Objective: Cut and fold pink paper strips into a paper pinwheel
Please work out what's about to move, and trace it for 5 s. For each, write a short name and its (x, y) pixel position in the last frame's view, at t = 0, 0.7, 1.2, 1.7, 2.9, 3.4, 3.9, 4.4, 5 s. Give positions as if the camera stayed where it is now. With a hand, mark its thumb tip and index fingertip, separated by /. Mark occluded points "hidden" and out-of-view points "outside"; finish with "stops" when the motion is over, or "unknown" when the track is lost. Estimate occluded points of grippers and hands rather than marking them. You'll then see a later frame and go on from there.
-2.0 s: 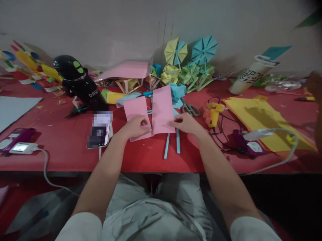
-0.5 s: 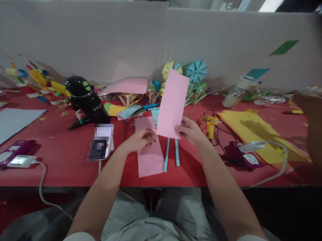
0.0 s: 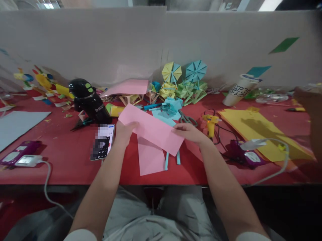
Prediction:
pink paper sheet: (151, 129) (140, 112) (138, 116) (144, 122) stops
rolled blue paper strip: (179, 157) (179, 157) (181, 152) (173, 141) (166, 127) (154, 120) (158, 125) (158, 127) (157, 122)
left hand: (139, 122)/(132, 114) (130, 117)/(124, 109) (131, 118)/(127, 110) (131, 119)/(117, 107) (162, 131)/(159, 134) (151, 121)/(155, 126) (160, 126)/(160, 128) (161, 127)/(160, 130) (155, 127)/(156, 128)
right hand: (171, 132)/(172, 133) (170, 130)/(183, 134) (173, 135)/(183, 139) (179, 125)/(180, 128) (193, 110)/(192, 108) (187, 114)/(187, 113) (161, 135)/(161, 131) (164, 130)/(163, 132) (176, 120)/(180, 128)

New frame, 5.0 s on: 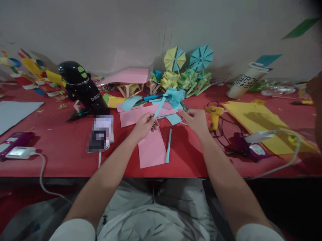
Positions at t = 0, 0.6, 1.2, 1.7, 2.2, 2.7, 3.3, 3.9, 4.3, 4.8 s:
rolled blue paper strip: (159, 109) (159, 110) (160, 110) (160, 110) (160, 110) (160, 110) (161, 111) (166, 116) stops
rolled blue paper strip: (169, 145) (169, 145) (169, 146) (169, 147) (169, 147) (170, 147) (180, 146) (166, 135) (163, 131) (163, 130)
left hand: (155, 118)/(157, 120) (155, 119)/(157, 120) (155, 119)/(157, 120) (154, 119)/(157, 120) (154, 120)/(157, 120) (154, 119)/(157, 121) (154, 120)/(157, 121) (172, 128)/(168, 126) (169, 127)/(163, 124) (166, 126)/(167, 125)
right hand: (178, 110)/(182, 119) (170, 129)/(167, 128) (168, 131)/(171, 131) (167, 130)/(172, 130) (164, 133)/(176, 135) (168, 135)/(178, 137) (173, 134)/(181, 136) (166, 120)/(172, 128) (166, 115)/(170, 122) (166, 117)/(167, 120)

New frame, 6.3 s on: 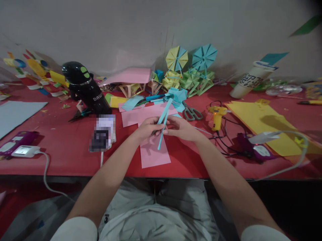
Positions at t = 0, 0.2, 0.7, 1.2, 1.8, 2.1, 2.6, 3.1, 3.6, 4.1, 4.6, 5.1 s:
pink paper sheet: (146, 114) (146, 114) (146, 114) (146, 114) (149, 110) (152, 107) (168, 129) (164, 137) stops
rolled blue paper strip: (165, 112) (164, 112) (161, 110) (140, 99) (138, 97) (137, 93) (144, 110) stops
rolled blue paper strip: (163, 130) (163, 130) (163, 128) (137, 103) (140, 97) (139, 97) (142, 114) stops
left hand: (166, 126)/(168, 124) (166, 126)/(168, 123) (165, 124)/(167, 122) (137, 108)/(140, 107) (134, 105)/(136, 100) (134, 102)/(137, 97) (163, 120)/(171, 114) (153, 106)/(149, 116) (159, 113)/(153, 120) (160, 116)/(154, 120) stops
right hand: (163, 133)/(159, 123) (163, 133)/(159, 126) (162, 131)/(162, 127) (167, 122)/(163, 118) (168, 115)/(162, 113) (175, 105)/(170, 104) (190, 115)/(186, 116) (170, 119)/(169, 119) (169, 118)/(171, 121) (169, 116)/(172, 121) (169, 116)/(172, 121) (171, 118)/(169, 119)

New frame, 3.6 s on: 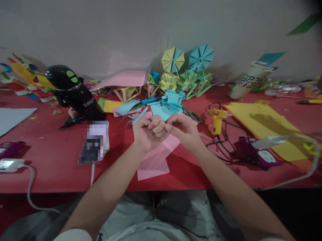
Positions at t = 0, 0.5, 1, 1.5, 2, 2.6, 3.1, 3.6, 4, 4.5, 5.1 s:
pink paper sheet: (160, 150) (160, 150) (160, 150) (160, 150) (160, 150) (160, 150) (160, 150) (166, 141) (168, 138) (171, 133) (163, 151)
left hand: (154, 120)/(148, 127) (156, 123)/(149, 128) (157, 121)/(150, 128) (157, 122)/(151, 126) (161, 126)/(157, 129) (163, 128)/(159, 130) (162, 127)/(159, 129) (167, 139)/(164, 128) (165, 140)/(163, 126) (159, 127)/(159, 131) (151, 136)/(156, 137)
right hand: (165, 126)/(168, 128) (165, 124)/(169, 128) (166, 123)/(169, 128) (168, 125)/(166, 126) (169, 126)/(165, 128) (169, 128)/(169, 131) (170, 128)/(170, 131) (178, 125)/(182, 116) (181, 121)/(182, 115) (187, 117)/(188, 114) (176, 137)/(174, 139)

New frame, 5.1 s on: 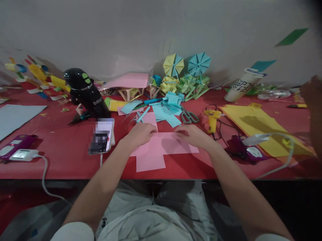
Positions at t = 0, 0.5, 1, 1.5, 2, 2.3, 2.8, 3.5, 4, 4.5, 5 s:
left hand: (152, 132)/(157, 134) (148, 134)/(148, 136) (136, 130)/(140, 131) (153, 137)/(157, 135) (156, 141)/(159, 138) (163, 148)/(163, 136) (162, 151)/(161, 137) (160, 152)/(159, 138) (160, 152)/(160, 138) (160, 152)/(159, 138) (159, 151)/(157, 136)
right hand: (175, 133)/(173, 136) (181, 134)/(174, 136) (186, 132)/(179, 134) (180, 133)/(174, 135) (172, 142)/(165, 134) (169, 145)/(165, 135) (170, 147)/(164, 136) (175, 146)/(171, 134) (173, 146)/(170, 135) (180, 148)/(177, 135) (184, 147)/(182, 135)

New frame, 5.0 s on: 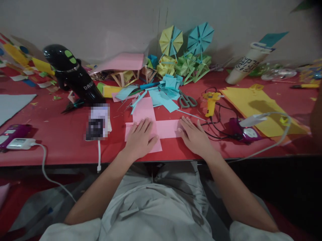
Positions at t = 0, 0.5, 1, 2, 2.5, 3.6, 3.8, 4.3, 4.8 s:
left hand: (155, 136)/(153, 122) (155, 135)/(149, 121) (151, 134)/(147, 121) (148, 133)/(145, 121) (148, 134)/(145, 122) (148, 136)/(146, 122) (148, 137)/(146, 122) (146, 135)/(145, 122) (145, 135)/(145, 122)
right hand: (181, 131)/(179, 120) (179, 128)/(179, 120) (161, 132)/(157, 121) (162, 131)/(159, 121) (158, 131)/(158, 120) (178, 128)/(178, 116) (163, 130)/(163, 116) (161, 134)/(160, 119) (179, 130)/(180, 117)

